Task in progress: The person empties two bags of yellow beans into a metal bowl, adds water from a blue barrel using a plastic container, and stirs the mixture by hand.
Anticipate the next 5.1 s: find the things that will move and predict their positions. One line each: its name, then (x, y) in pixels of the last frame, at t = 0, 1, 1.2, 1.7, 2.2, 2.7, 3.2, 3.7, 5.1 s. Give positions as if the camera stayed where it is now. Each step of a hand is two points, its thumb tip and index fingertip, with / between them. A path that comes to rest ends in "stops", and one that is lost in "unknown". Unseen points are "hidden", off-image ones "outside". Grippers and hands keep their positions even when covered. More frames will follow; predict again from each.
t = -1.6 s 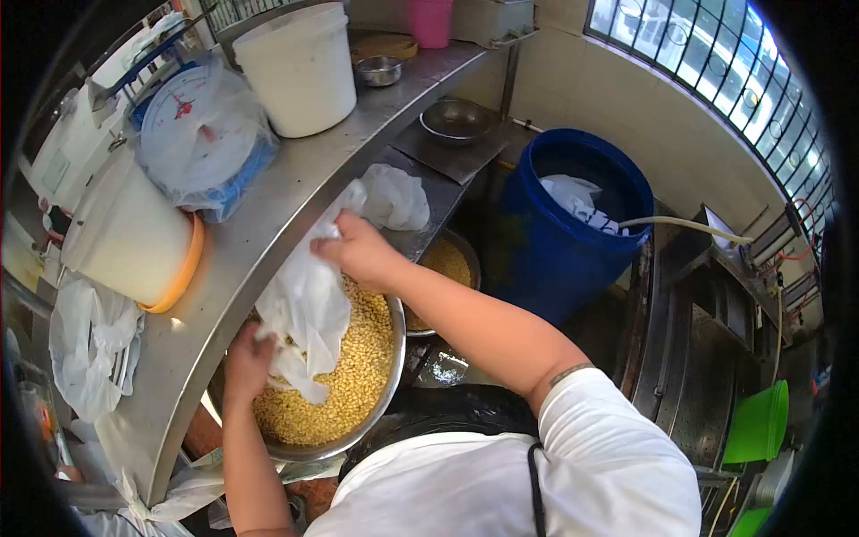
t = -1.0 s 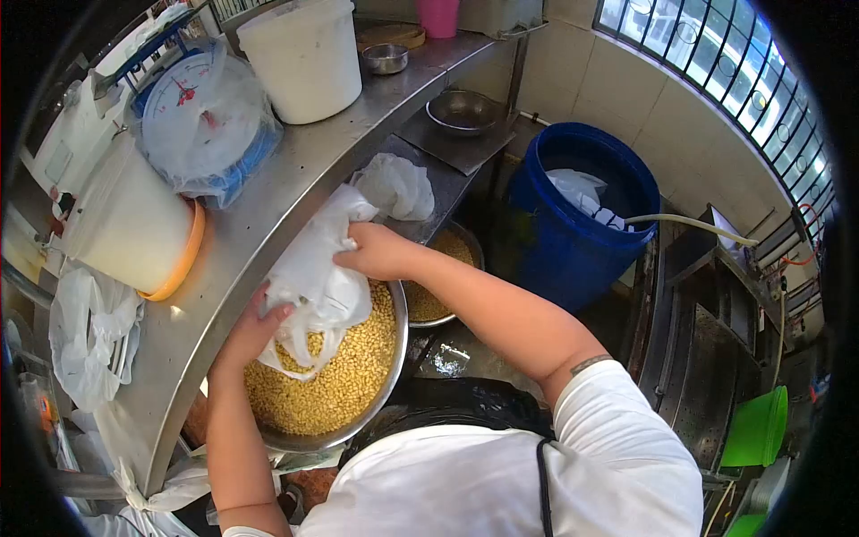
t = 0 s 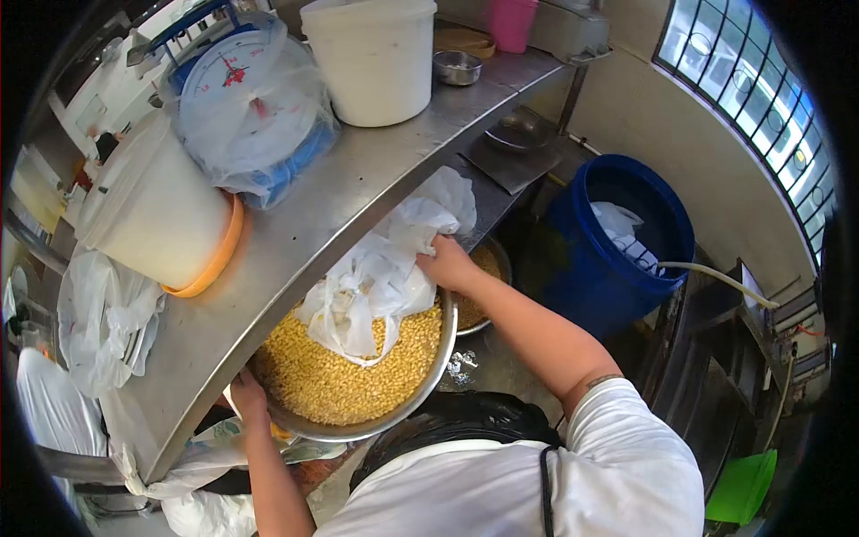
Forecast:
white plastic bag: (373, 279) (367, 256) (368, 252) (372, 260) (388, 271) (381, 279) (367, 287) (375, 280) (360, 272)
large metal bowl of yellow beans: (349, 338) (362, 317) stops
left hand: (241, 364)/(237, 360) (329, 228)/(319, 221) (313, 271)/(297, 248) (311, 241)/(298, 230) (323, 284)/(309, 260) (348, 284)/(335, 254) (324, 277)/(303, 260) (359, 326)/(343, 308) (341, 279)/(339, 265)
right hand: (416, 255)/(424, 239) (370, 242)/(367, 198) (394, 202)/(397, 173) (377, 246)/(389, 195) (410, 237)/(415, 215) (395, 242)/(404, 224) (382, 262)/(374, 234) (388, 239)/(384, 208) (359, 327)/(370, 264)

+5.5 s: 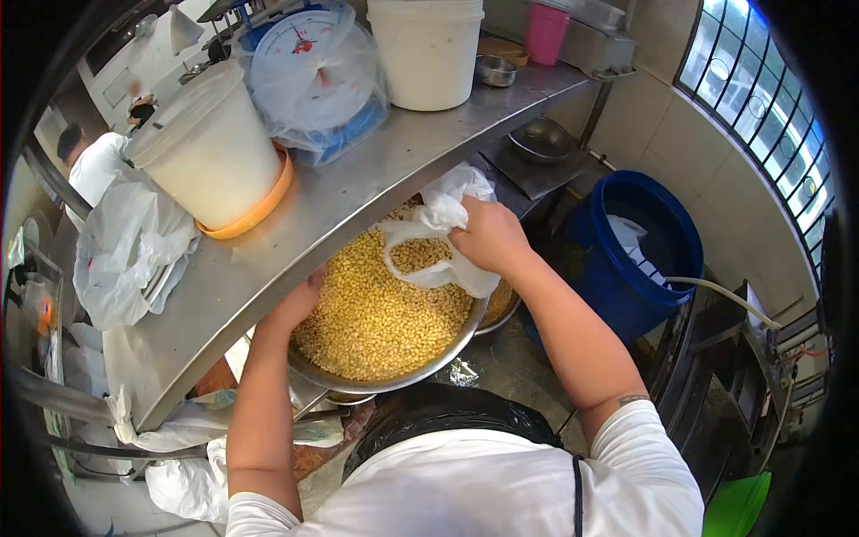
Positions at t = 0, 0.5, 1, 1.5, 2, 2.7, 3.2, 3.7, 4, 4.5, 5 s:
white plastic bag: (443, 228) (421, 241) (389, 243) (402, 240) (375, 277) (340, 318) (294, 338) (296, 383) (303, 411) (329, 368) (352, 343)
left hand: (328, 265)/(322, 257) (327, 250)/(316, 232) (376, 260)/(359, 230) (364, 268)/(341, 230) (360, 259)/(359, 252) (366, 322)/(344, 302) (303, 334)/(285, 324) (295, 374)/(273, 376) (307, 402)/(280, 405) (326, 355)/(290, 356) (351, 330)/(319, 326)
right hand: (456, 228)/(461, 213) (434, 219)/(436, 200) (422, 234)/(424, 238) (418, 216)/(415, 197) (382, 276)/(365, 261) (356, 312)/(335, 306) (432, 290)/(433, 255) (352, 289)/(335, 239) (355, 308)/(330, 269) (418, 189)/(411, 167) (473, 223)/(474, 205)

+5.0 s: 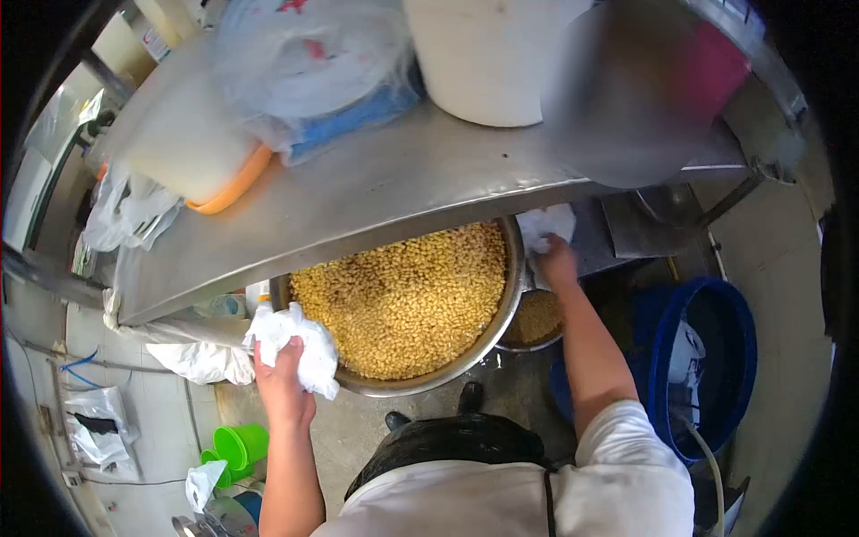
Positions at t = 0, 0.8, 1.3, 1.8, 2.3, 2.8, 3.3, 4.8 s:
white plastic bag: (295, 346) (192, 376) (184, 408) (170, 394) (195, 357) (217, 354) hidden hidden
crumpled translucent white plastic bag: (546, 231) (209, 379) (167, 405) (155, 387) (187, 349) hidden hidden hidden
white woven sack with red print: (225, 362) (225, 362) (225, 362) (225, 362) (218, 341) (210, 339) (186, 339) (213, 353)
left hand: (296, 337)/(277, 314) (205, 393)/(213, 360) (195, 408)/(187, 396) (180, 408)/(167, 389) (201, 368)/(200, 368) (189, 358)/(191, 356) (162, 349)/(164, 348) (311, 406)/(297, 379)
right hand: (535, 253)/(549, 233) (232, 381)/(232, 349) (182, 432)/(186, 391) (166, 397)/(168, 388) (193, 354)/(195, 347) (207, 335)/(213, 335) (188, 343)/(191, 338) (385, 476)/(395, 473)

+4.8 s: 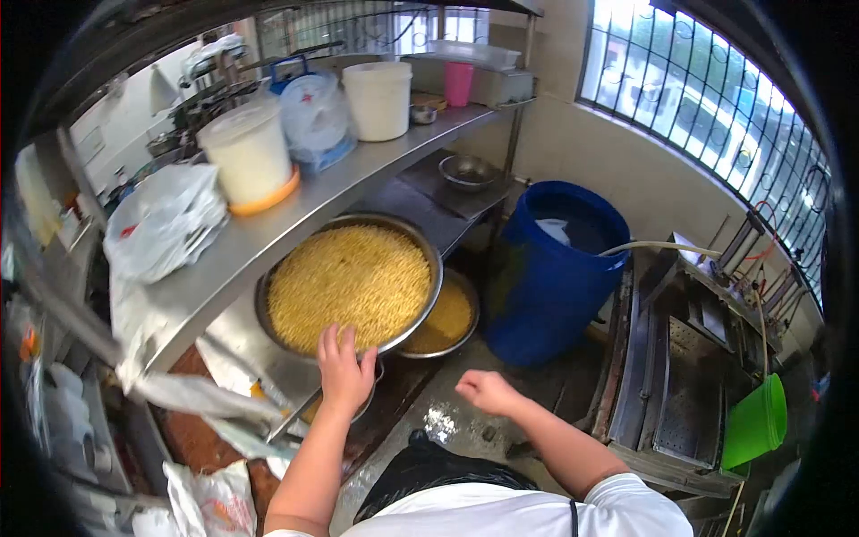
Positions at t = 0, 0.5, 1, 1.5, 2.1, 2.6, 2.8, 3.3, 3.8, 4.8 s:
translucent plastic jug scoop: (553, 231) (553, 231) (553, 231) (551, 213) (514, 179) (429, 206) (413, 216) (387, 214) (377, 212) (552, 211)
left hand: (372, 347)/(352, 326) (407, 314)/(381, 294) (404, 308)/(377, 283) (414, 262)/(381, 241) (348, 236)/(329, 229) (383, 276)/(353, 252) (368, 278)/(335, 256) (374, 264)/(345, 240) (356, 241)/(337, 228) (367, 270)/(346, 270)
right hand: (460, 386)/(463, 385) (548, 225)/(550, 228) (550, 212)/(547, 212) (557, 201)/(560, 203) (530, 142)/(528, 143) (404, 195)/(395, 179) (390, 214)/(381, 199) (355, 220)/(347, 208) (329, 231)/(318, 226) (530, 174)/(531, 162)

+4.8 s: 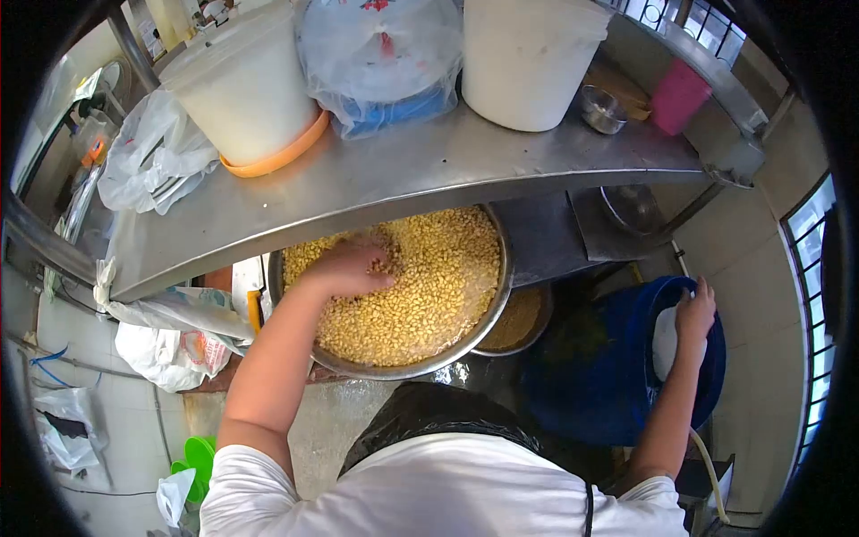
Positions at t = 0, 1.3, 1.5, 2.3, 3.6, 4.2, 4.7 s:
left hand: (392, 285)/(381, 257) (350, 219)/(336, 180) (336, 260)/(332, 211) (372, 283)/(362, 236) (365, 260)/(367, 235) (301, 205)/(312, 193) (367, 267)/(363, 224)
right hand: (685, 287)/(698, 273) (398, 231)/(403, 175) (405, 262)/(409, 201) (385, 224)/(380, 191) (416, 265)/(412, 218) (412, 249)/(418, 202) (404, 261)/(398, 219)

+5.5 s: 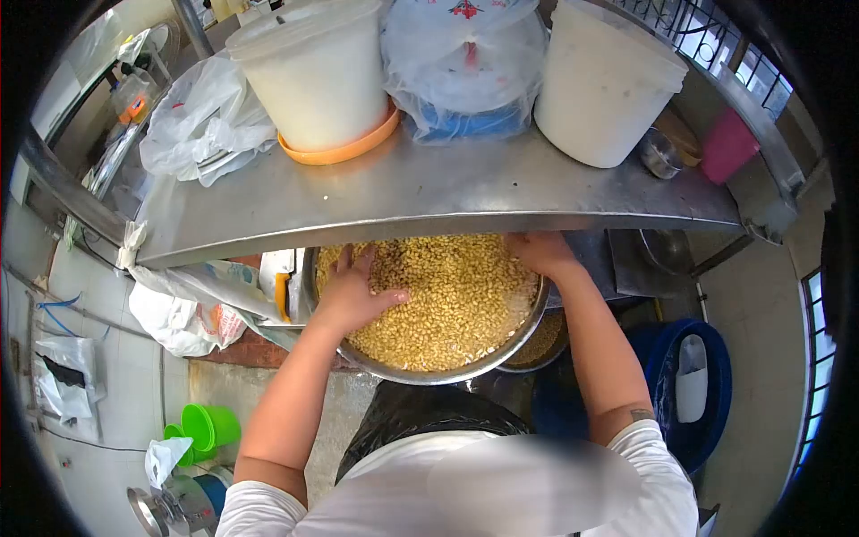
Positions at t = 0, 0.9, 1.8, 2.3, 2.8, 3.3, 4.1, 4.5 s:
large metal bowl of yellow beans: (425, 289) (425, 289) (425, 289) (409, 292) (363, 298) stops
left hand: (402, 294)/(367, 243) (379, 226)/(368, 203) (397, 312)/(367, 278) (366, 312)/(334, 280) (319, 301)/(298, 261) (344, 307)/(325, 261) (309, 324)/(283, 295) (310, 325)/(283, 295)
right hand: (505, 231)/(515, 205) (475, 212)/(481, 190) (525, 237)/(537, 209) (530, 269)/(538, 254) (487, 316)/(506, 302) (471, 326)/(501, 315) (455, 205)/(464, 188) (368, 262)/(368, 222)

